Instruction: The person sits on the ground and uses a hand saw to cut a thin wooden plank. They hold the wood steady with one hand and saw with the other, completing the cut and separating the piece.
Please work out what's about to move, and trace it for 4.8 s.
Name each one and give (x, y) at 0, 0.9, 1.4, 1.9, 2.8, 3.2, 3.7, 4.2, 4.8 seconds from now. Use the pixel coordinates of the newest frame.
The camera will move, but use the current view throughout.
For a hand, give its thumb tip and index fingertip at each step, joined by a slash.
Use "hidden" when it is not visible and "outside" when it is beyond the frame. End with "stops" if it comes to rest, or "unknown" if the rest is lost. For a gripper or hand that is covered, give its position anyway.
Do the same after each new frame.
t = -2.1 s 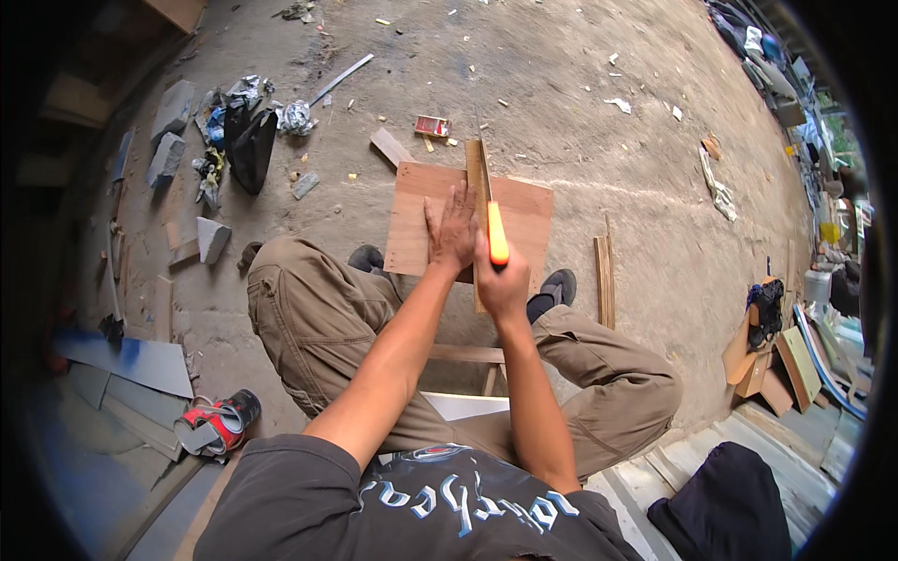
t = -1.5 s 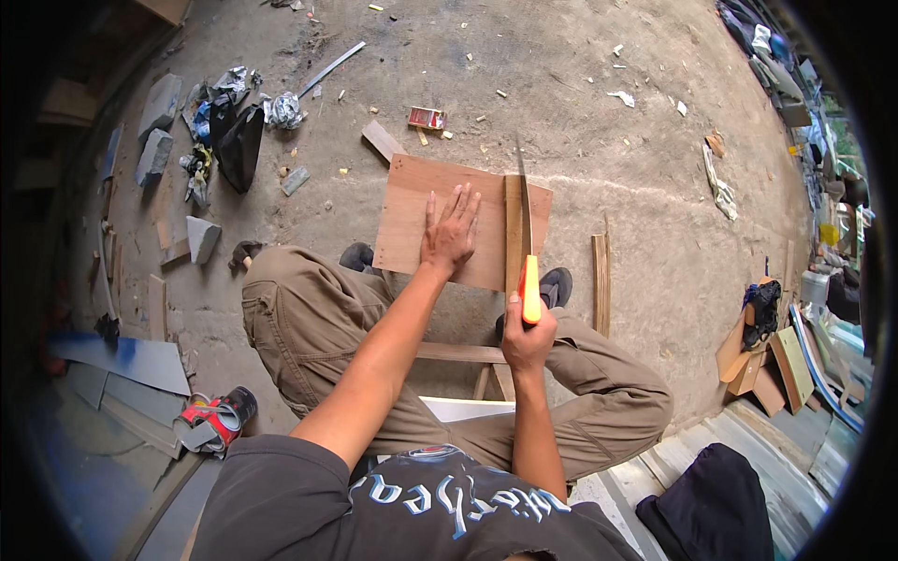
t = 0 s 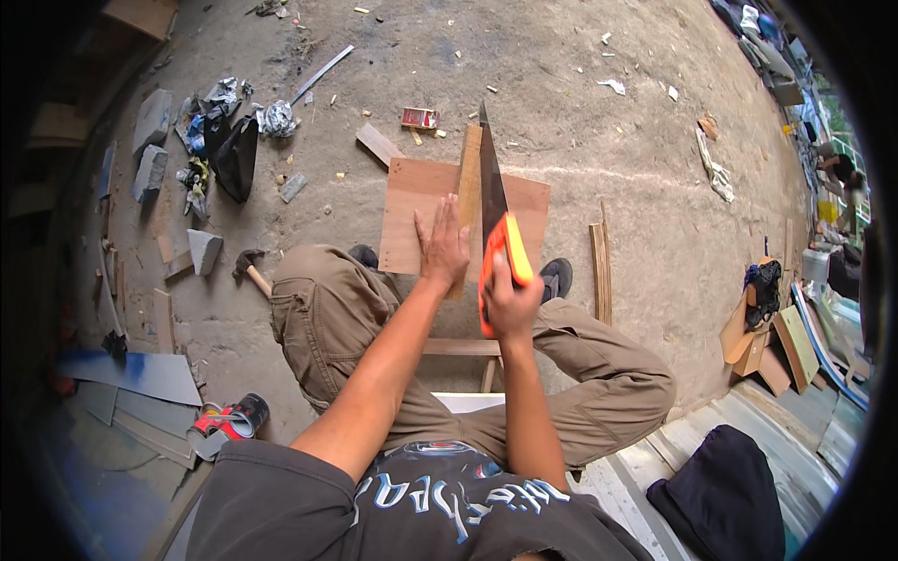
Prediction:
hand saw with orange and yellow handle: (497, 217) (498, 220) (484, 214) (488, 187) (488, 174) (491, 164) (502, 184) (483, 170) (477, 204)
thin narrow wooden plank: hidden (468, 210) (455, 205) (461, 201) (461, 198) (461, 196) (468, 196) (448, 191) (447, 187)
right hand: (496, 257)/(490, 272) (498, 258)/(494, 280) (481, 256)/(477, 275) (481, 224)/(476, 238) (484, 206)/(477, 226) (489, 198)/(481, 211) (503, 214)/(499, 229) (476, 201)/(471, 219) (472, 233)/(464, 251)

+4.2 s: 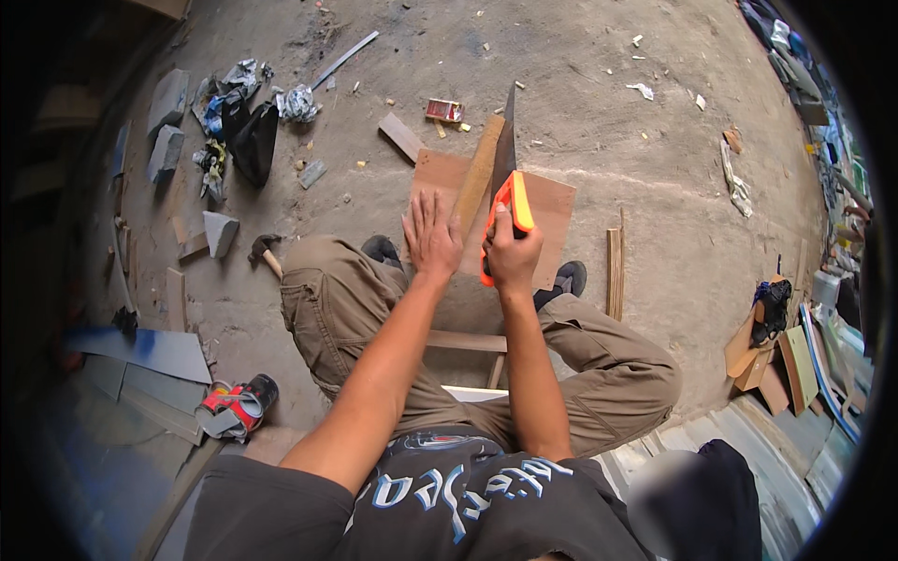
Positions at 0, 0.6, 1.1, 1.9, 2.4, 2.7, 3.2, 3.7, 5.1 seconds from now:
hand saw with orange and yellow handle: (508, 175) (500, 211) (507, 165) (536, 196) (517, 184) (519, 170) (520, 165) (510, 197) (496, 229)
thin narrow wooden plank: (471, 192) (473, 191) (477, 191) (493, 199) (482, 194) (484, 192) (483, 191) (473, 189) (476, 191)
left hand: (455, 217)/(435, 191) (460, 221)/(447, 191) (463, 223)/(452, 193) (472, 230)/(468, 206) (470, 227)/(463, 194) (481, 236)/(472, 196) (479, 233)/(471, 193) (473, 236)/(464, 195) (470, 234)/(461, 195)
right hand: (498, 206)/(493, 223) (494, 240)/(484, 257) (490, 199)/(483, 207) (534, 220)/(523, 231) (511, 211)/(507, 217) (524, 193)/(539, 181) (516, 190)/(530, 170) (504, 223)/(514, 202) (481, 260)/(505, 229)

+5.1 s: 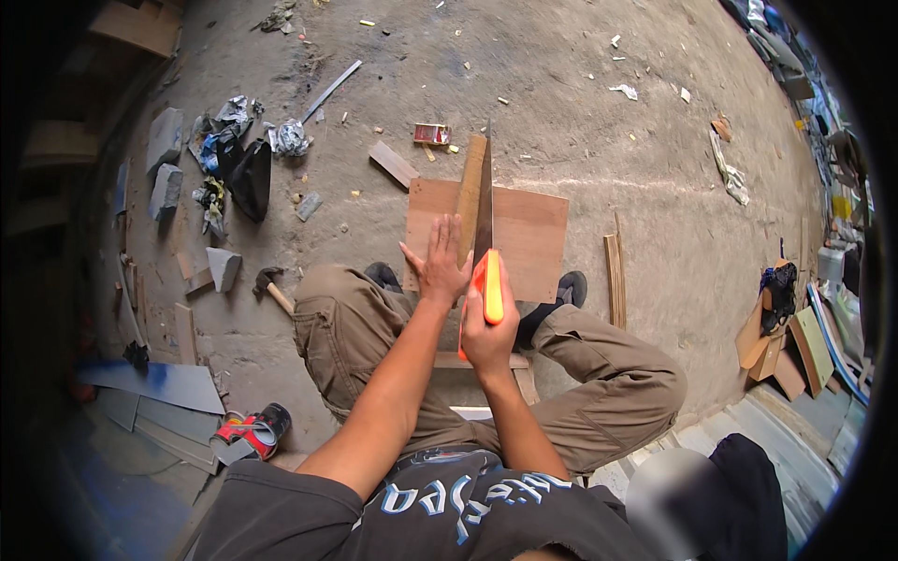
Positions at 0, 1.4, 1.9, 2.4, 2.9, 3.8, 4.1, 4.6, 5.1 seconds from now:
hand saw with orange and yellow handle: (485, 250) (485, 249) (487, 215) (494, 191) (496, 171) (494, 173) (487, 257) (485, 228) (491, 200)
right hand: (473, 281)/(494, 248) (481, 282)/(493, 246) (482, 258)/(492, 222) (485, 232)/(495, 199) (489, 212)/(499, 181) (486, 218)/(497, 185) (485, 296)/(493, 259) (481, 262)/(492, 227) (483, 242)/(498, 208)

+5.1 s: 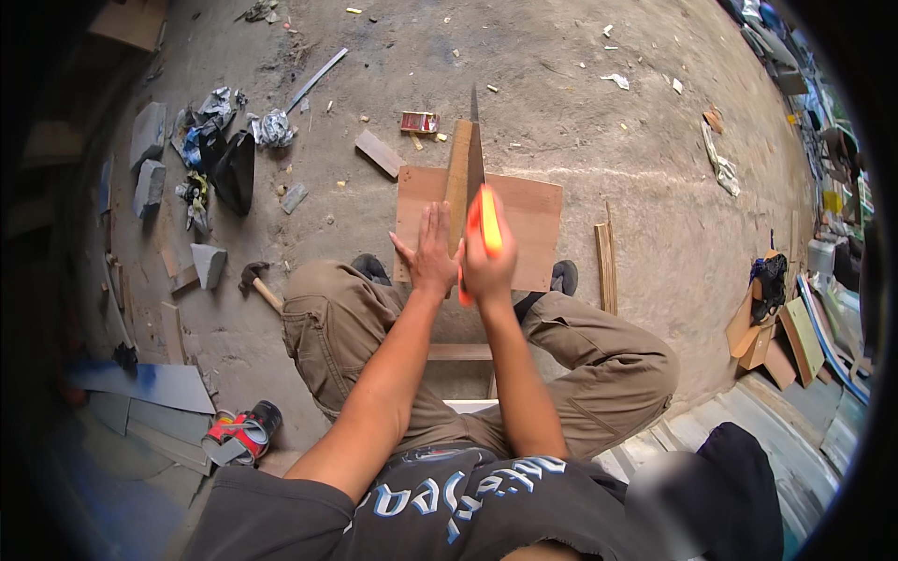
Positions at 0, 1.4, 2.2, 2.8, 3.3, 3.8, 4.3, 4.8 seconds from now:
hand saw with orange and yellow handle: (480, 189) (482, 168) (473, 242) (487, 155) (487, 157) (482, 174) (477, 192) (477, 234)
right hand: (473, 233)/(487, 198) (476, 223)/(483, 192) (472, 278)/(483, 237) (484, 194)/(486, 166) (481, 202)/(484, 175) (475, 223)/(484, 190) (478, 227)/(484, 196) (475, 270)/(486, 231)

